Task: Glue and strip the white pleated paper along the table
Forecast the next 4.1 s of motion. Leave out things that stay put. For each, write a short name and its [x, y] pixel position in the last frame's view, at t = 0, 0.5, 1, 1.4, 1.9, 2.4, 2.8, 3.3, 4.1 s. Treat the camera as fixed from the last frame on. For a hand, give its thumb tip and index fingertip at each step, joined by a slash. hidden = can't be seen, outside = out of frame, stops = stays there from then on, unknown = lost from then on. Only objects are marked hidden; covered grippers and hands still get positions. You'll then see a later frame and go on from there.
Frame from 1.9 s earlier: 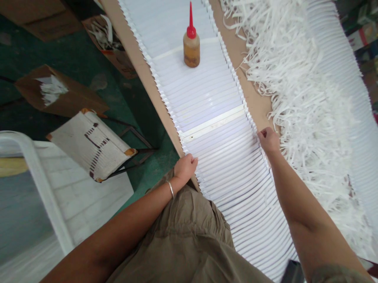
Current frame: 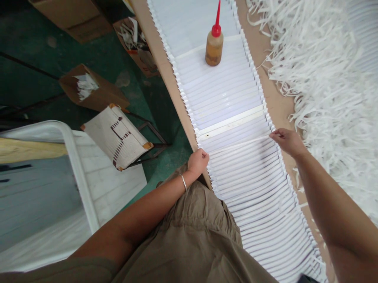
white paper strip: hidden hidden hidden hidden [299, 203] [240, 185] [226, 176] [236, 175] [240, 142]
left hand: [206, 156]/[206, 158] [206, 155]/[206, 158] [206, 155]/[206, 158] [206, 155]/[205, 157] [203, 160]/[205, 158] [233, 186]/[237, 186] [214, 176]/[212, 180] [223, 170]/[221, 174] [206, 153]/[207, 155]
right hand: [270, 136]/[272, 137] [270, 131]/[272, 133] [268, 130]/[269, 131] [270, 129]/[270, 129] [281, 200]/[287, 210] [235, 187]/[235, 187] [233, 177]/[234, 182] [230, 171]/[233, 174] [271, 132]/[273, 137]

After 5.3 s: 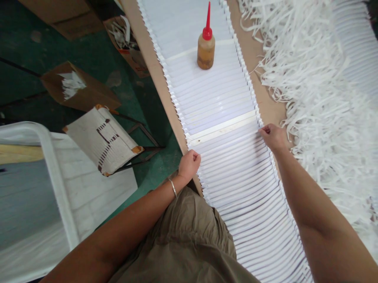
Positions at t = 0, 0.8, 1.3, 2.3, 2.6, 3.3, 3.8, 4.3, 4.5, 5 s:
white paper strip: hidden hidden [240, 193] [229, 141] [229, 140] [226, 141] [229, 136] hidden hidden hidden
white paper strip: hidden hidden hidden hidden hidden hidden hidden [288, 125] [274, 133] [228, 170]
left hand: [197, 156]/[197, 161] [200, 158]/[200, 159] [235, 191]/[240, 194] [197, 155]/[197, 159] [197, 154]/[196, 158] [196, 153]/[196, 158] [195, 152]/[192, 157] [197, 159]/[196, 164] [211, 162]/[211, 167] [215, 174]/[212, 179]
right hand: [261, 131]/[262, 132] [285, 131]/[283, 134] [237, 199]/[238, 204] unknown

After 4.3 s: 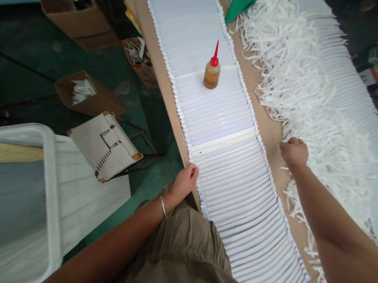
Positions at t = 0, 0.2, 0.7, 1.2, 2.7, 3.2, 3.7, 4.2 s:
white paper strip: [285, 142] [272, 150] [227, 183] [224, 172] [228, 154] [229, 149] stops
left hand: [198, 170]/[196, 175] [212, 173]/[211, 178] [215, 186]/[212, 191] [199, 176]/[198, 180] [195, 163]/[195, 166] [195, 161]/[195, 164] stops
right hand: [280, 146]/[280, 145] [254, 161]/[250, 158] [218, 189]/[212, 182] [230, 172]/[230, 175] unknown

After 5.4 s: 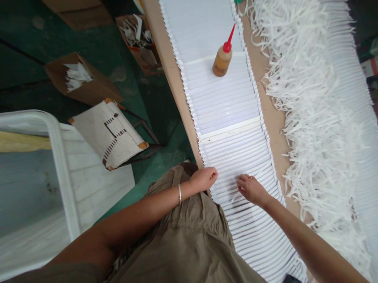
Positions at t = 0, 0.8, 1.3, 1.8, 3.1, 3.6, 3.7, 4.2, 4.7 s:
white paper strip: [248, 186] [243, 182] [237, 161] [235, 137] [232, 133] [231, 133] [230, 133] hidden hidden
white paper strip: hidden hidden hidden hidden hidden hidden hidden [282, 136] [216, 156]
left hand: [215, 177]/[217, 180] [219, 179]/[220, 181] [211, 160]/[210, 167] [204, 145]/[204, 147] [202, 143]/[203, 145] [201, 142]/[199, 144] [201, 141]/[197, 144] [223, 149]/[223, 151] [212, 156]/[204, 162]
right hand: [239, 188]/[239, 189] [240, 191]/[240, 193] [243, 162]/[241, 164] unknown

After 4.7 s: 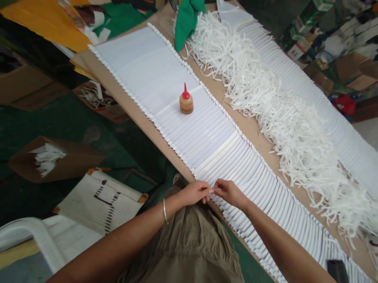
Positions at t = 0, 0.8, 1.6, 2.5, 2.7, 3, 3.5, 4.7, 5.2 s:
white paper strip: [217, 189] [225, 167] [221, 151] [218, 150] [218, 150] [217, 151] hidden hidden hidden
white paper strip: hidden hidden hidden hidden hidden hidden [267, 125] [228, 177] [223, 156]
left hand: [214, 191]/[209, 199] [200, 181]/[200, 186] [197, 170]/[198, 174] [197, 170]/[197, 174] [197, 169]/[196, 174] [192, 171]/[192, 174] [201, 174]/[201, 178] [208, 182]/[210, 185] [196, 172]/[196, 176]
right hand: [211, 191]/[217, 192] [243, 157]/[245, 159] [240, 134]/[242, 135] [236, 133]/[236, 133] [237, 132]/[238, 132] [258, 132]/[257, 131] [263, 133]/[261, 133] [235, 175]/[237, 178] [245, 146]/[248, 147]

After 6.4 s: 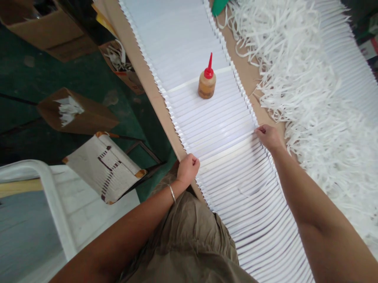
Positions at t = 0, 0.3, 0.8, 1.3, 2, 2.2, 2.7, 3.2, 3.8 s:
white paper strip: [250, 194] [250, 194] [249, 182] [233, 193] [226, 154] [228, 147] [227, 141] [225, 142] [224, 141]
left hand: [196, 161]/[196, 164] [196, 160]/[196, 164] [196, 167]/[194, 170] [227, 196]/[231, 195] [194, 160]/[193, 165] [195, 156]/[195, 161] [196, 155]/[194, 160] stops
right hand: [256, 131]/[257, 133] [254, 131]/[255, 132] [249, 180]/[253, 185] [231, 198]/[230, 198] [253, 148]/[256, 149] [256, 136]/[258, 139] [256, 127]/[257, 131] [254, 126]/[255, 128] [252, 126]/[253, 127]

